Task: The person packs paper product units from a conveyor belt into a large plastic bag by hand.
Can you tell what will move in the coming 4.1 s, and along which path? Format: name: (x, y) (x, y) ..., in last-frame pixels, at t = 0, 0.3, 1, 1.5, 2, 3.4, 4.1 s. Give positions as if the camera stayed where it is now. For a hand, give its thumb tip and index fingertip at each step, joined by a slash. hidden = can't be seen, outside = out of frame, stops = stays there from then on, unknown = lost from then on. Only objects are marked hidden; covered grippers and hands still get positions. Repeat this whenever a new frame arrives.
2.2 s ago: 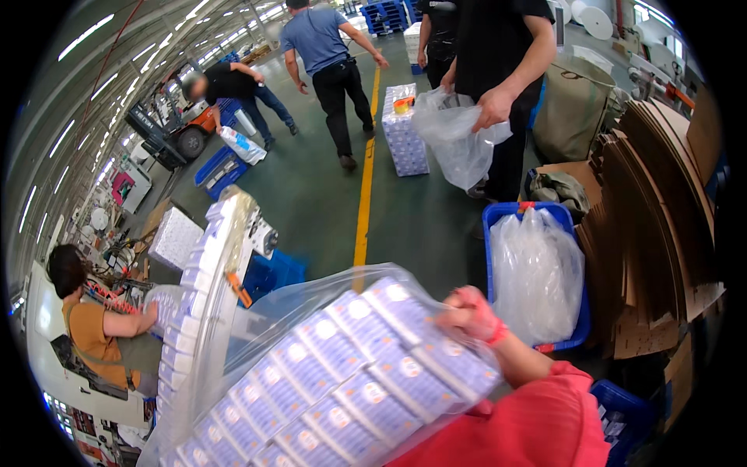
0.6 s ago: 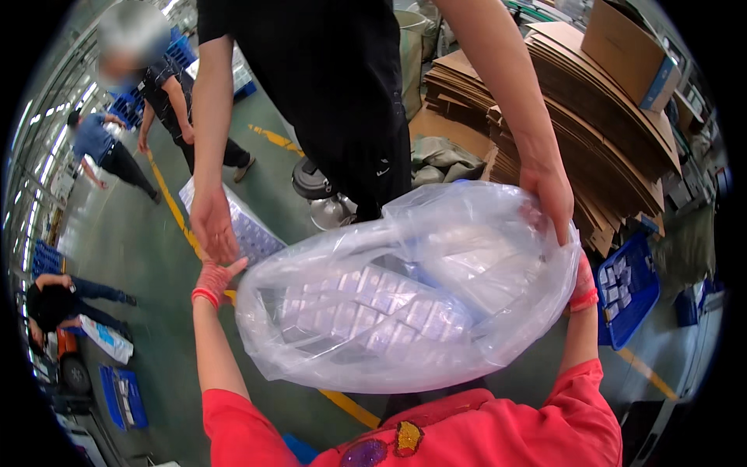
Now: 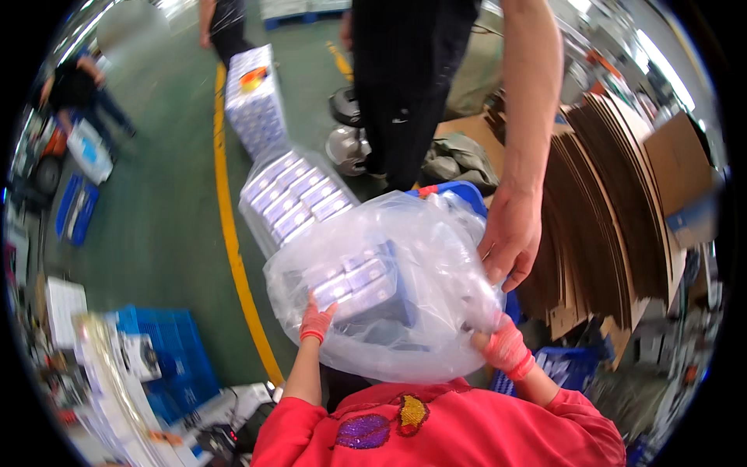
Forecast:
large clear plastic bag: (391, 286) (277, 397) (224, 462) outside outside outside outside
left hand: (340, 310)/(314, 293) (341, 335)/(327, 320) outside outside outside unknown
right hand: (475, 334)/(467, 312) (423, 406)/(363, 387) outside/(187, 460) outside (248, 460)/(227, 452) unknown

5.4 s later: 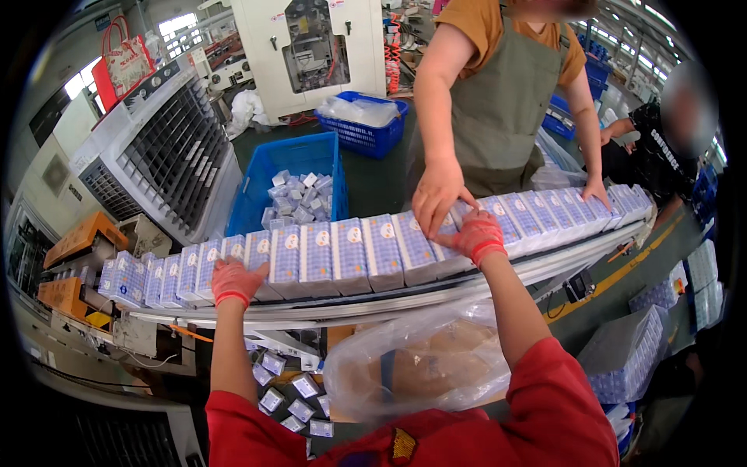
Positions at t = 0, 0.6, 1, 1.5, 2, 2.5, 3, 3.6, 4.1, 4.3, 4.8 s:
row of purple tissue packs: (350, 253) (337, 258) (323, 264) (329, 262) (364, 260) (392, 227) (435, 384) (428, 378) (438, 371) (450, 375) (462, 369)
left hand: (264, 266)/(227, 255) (254, 276)/(237, 263) (233, 274)/(205, 272) (248, 275)/(219, 242) (280, 269)/(257, 234) (259, 250)/(237, 210) (362, 401)/(325, 366) (326, 387)/(306, 367) (332, 388)/(321, 380) (361, 385)/(350, 373) (403, 383)/(395, 368)
right hand: (434, 242)/(477, 213) (446, 252)/(459, 223) (416, 251)/(455, 216) (415, 256)/(450, 216) (440, 249)/(463, 219) (470, 232)/(495, 200) (500, 372)/(521, 339) (512, 382)/(525, 359) (500, 383)/(504, 374) (499, 388)/(505, 389) (494, 366)/(496, 359)

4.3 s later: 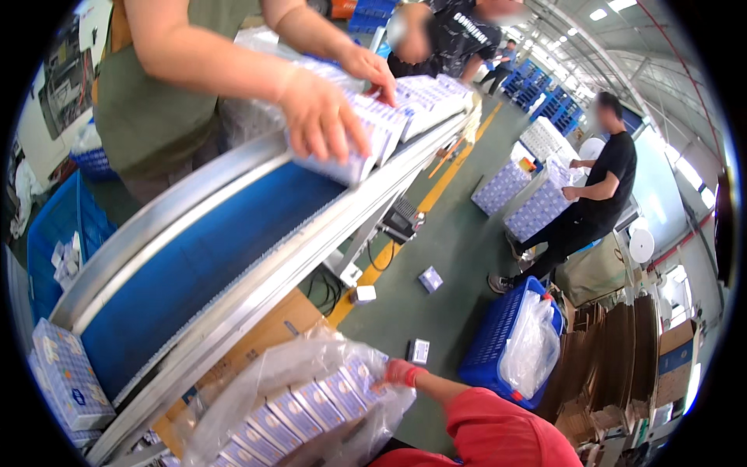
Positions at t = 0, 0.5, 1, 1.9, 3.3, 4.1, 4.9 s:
large clear plastic bag: (298, 409) (298, 409) (298, 409) (298, 409) (298, 409) (289, 423) (357, 388)
row of purple tissue packs: (298, 414) (298, 416) outside outside (286, 449) (298, 440) (298, 440)
single purple tissue pack: (72, 374) (72, 374) (72, 374) (349, 410) (382, 361) stops
left hand: (227, 466)/(209, 459) (260, 446)/(239, 432) (247, 427)/(233, 418) (294, 411)/(272, 389) outside (241, 462)/(235, 459) (173, 446)/(130, 421)
right hand: (370, 390)/(380, 381) (343, 375)/(341, 363) (179, 363)/(170, 323) (352, 413)/(368, 377) outside (314, 358)/(323, 346) (225, 243)/(214, 214)

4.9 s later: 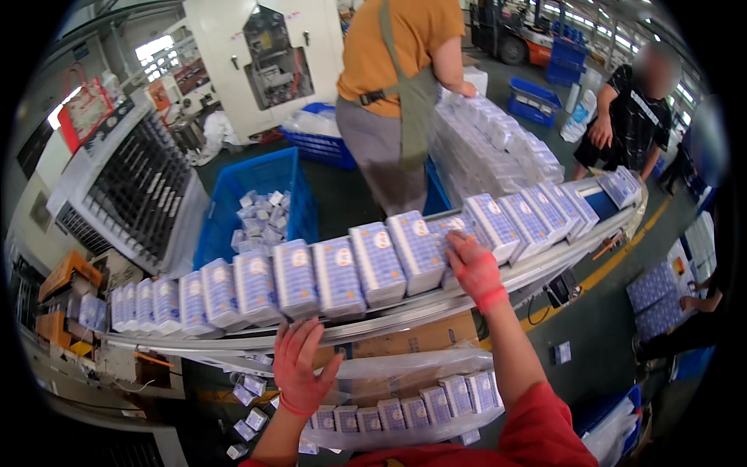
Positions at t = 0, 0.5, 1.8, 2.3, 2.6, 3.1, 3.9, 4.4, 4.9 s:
row of purple tissue packs: (333, 274) (314, 277) (337, 261) (369, 247) (378, 247) (399, 252) (437, 234) (420, 307) (402, 432)
left hand: (349, 362)/(336, 334) (304, 316)/(293, 291) (229, 299)/(192, 275) (261, 290)/(233, 258) (270, 280)/(243, 249) (294, 285)/(264, 247) (330, 268)/(295, 225) (295, 342)/(234, 282) (323, 445)/(294, 413)
right hand: (452, 259)/(452, 240) (440, 219)/(447, 214) (441, 238)/(471, 201) (454, 237)/(474, 200) (470, 229)/(488, 196) (493, 225)/(501, 200) (525, 216)/(534, 192) (559, 246)/(572, 205) (494, 409)/(512, 374)

